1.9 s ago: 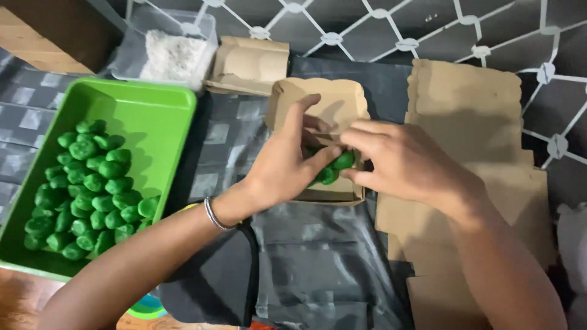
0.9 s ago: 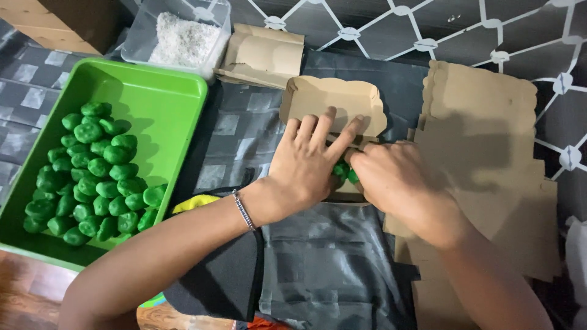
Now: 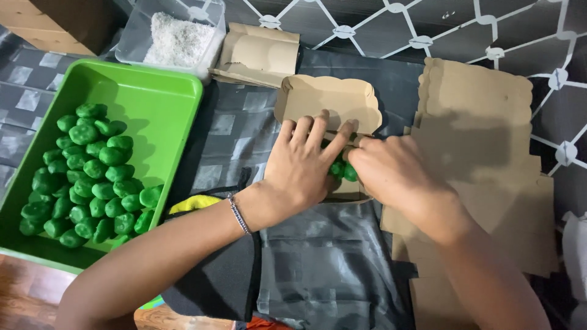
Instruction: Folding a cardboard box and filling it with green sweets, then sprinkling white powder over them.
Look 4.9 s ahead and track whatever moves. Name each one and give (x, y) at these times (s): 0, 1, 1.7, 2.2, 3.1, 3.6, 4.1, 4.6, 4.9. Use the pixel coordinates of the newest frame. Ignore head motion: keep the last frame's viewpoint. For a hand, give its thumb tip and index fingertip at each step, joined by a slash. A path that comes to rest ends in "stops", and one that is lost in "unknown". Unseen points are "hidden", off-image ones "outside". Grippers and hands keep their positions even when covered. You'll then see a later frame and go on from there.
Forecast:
brown cardboard box: (330, 140) (326, 141) (326, 141) (325, 134) (322, 133) (311, 135) (321, 135) (326, 131) (326, 131)
bunch of green sweets: (342, 170) (316, 163) (297, 152) stops
left hand: (331, 181)/(351, 124) (288, 221)/(272, 200) (274, 191)/(268, 188) (281, 193)/(271, 165) (281, 191)/(270, 166) (276, 187)/(265, 174) (272, 176)/(267, 149) (272, 180)/(258, 142) (273, 179)/(257, 142)
right hand: (371, 168)/(366, 165) (341, 174)/(332, 176) (274, 118)/(272, 118) (183, 44)/(158, 29) (177, 47)/(171, 50) (179, 46)/(173, 37) (289, 151)/(273, 145) (295, 175)/(287, 183) (294, 181)/(291, 184)

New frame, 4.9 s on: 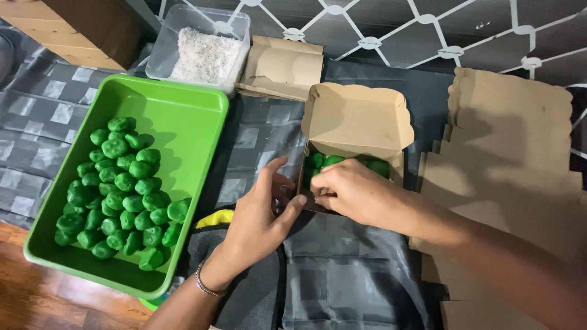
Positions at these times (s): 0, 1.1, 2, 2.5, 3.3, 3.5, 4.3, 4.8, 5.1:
brown cardboard box: (356, 151) (356, 153) (347, 156) (346, 151) (344, 159) (345, 160) (353, 154) stops
left hand: (300, 198)/(283, 160) (304, 201)/(290, 162) (299, 201)/(289, 167) (299, 203)/(288, 170) (298, 202)/(287, 173) (299, 203)/(287, 170) (306, 206)/(294, 167) stops
right hand: (320, 200)/(317, 203) (341, 195)/(342, 208) (229, 56)/(233, 51) (234, 59)/(227, 56) (221, 62)/(219, 62) (215, 60)/(210, 53) (338, 193)/(339, 190) (369, 208)/(372, 219) (346, 206)/(359, 216)

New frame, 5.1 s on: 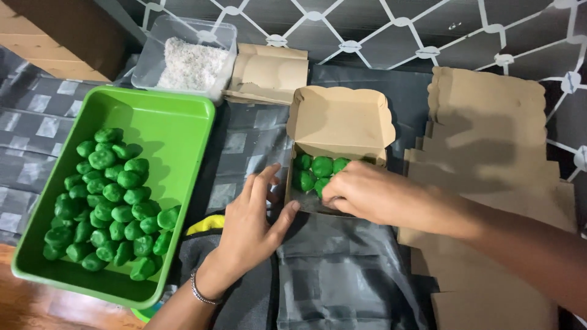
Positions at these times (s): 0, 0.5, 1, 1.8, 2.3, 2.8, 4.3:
left hand: (296, 206)/(278, 167) (303, 212)/(292, 170) (306, 223)/(297, 175) (305, 211)/(287, 172) (303, 207)/(280, 168) (301, 206)/(281, 173) (304, 211)/(276, 167)
right hand: (334, 204)/(347, 213) (357, 205)/(363, 210) (334, 201)/(338, 208) (348, 210)/(356, 214) (215, 84)/(218, 93) (211, 87)/(205, 80) (205, 60)/(200, 54)

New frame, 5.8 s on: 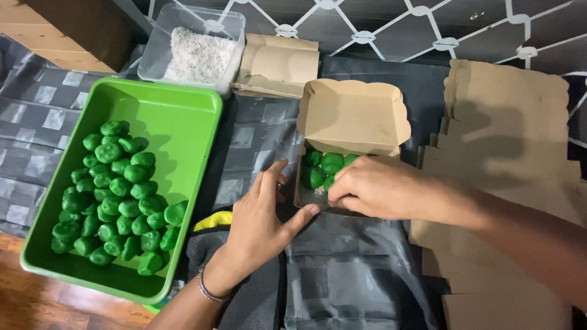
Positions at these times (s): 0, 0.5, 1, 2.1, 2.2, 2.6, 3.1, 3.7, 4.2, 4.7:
left hand: (316, 212)/(286, 163) (316, 211)/(286, 162) (318, 208)/(286, 161) (249, 236)/(246, 228) (251, 234)/(245, 227) (249, 238)/(248, 223) (249, 234)/(247, 224) (251, 234)/(250, 223) (249, 239)/(247, 225) (249, 239)/(248, 225)
right hand: (340, 200)/(343, 211) (359, 203)/(365, 213) (352, 191)/(347, 206) (347, 198)/(343, 202) (334, 196)/(329, 194) outside/(227, 312) outside (246, 287)/(214, 287) outside/(236, 306) outside/(219, 324)

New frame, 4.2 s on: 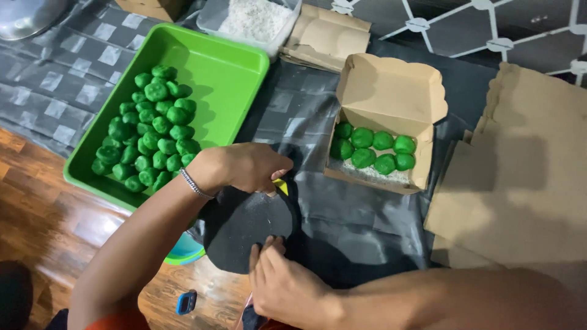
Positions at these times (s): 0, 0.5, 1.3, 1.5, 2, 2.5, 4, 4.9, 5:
left hand: (272, 194)/(272, 181) (271, 193)/(273, 182) (272, 189)/(271, 180) (273, 189)/(273, 179) (269, 185)/(272, 180) (271, 190)/(271, 183) (275, 189)/(273, 178) (348, 117)/(352, 55) (352, 114)/(347, 49)
right hand: (257, 276)/(252, 247) (243, 270)/(236, 257) (243, 303)/(232, 263) (236, 298)/(236, 276) (238, 281)/(227, 239) outside (269, 292)/(248, 270) (450, 138)/(436, 136) (458, 132)/(435, 122)

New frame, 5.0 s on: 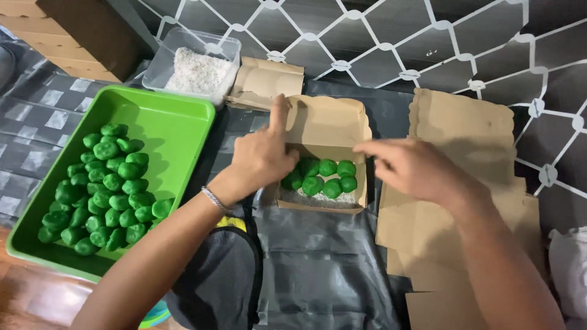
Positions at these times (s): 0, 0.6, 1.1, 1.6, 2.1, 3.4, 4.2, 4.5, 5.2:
brown cardboard box: (324, 154) (325, 149) (326, 174) (321, 177) (320, 177) (322, 178) (316, 177) (318, 177) (314, 155)
left hand: (291, 153)/(278, 98) (280, 132)/(282, 120) (266, 163)/(277, 150) (277, 210)/(288, 170) (282, 208)/(285, 175) (318, 197)/(317, 156) (297, 184)/(287, 155) (289, 184)/(277, 172) (288, 164)/(263, 137)
right hand: (380, 158)/(362, 152) (370, 140)/(371, 119) (396, 165)/(363, 156) (356, 205)/(340, 186) (350, 209)/(335, 193) (315, 192)/(322, 143) (356, 179)/(356, 141) (353, 163)/(360, 156) (347, 138)/(346, 121)

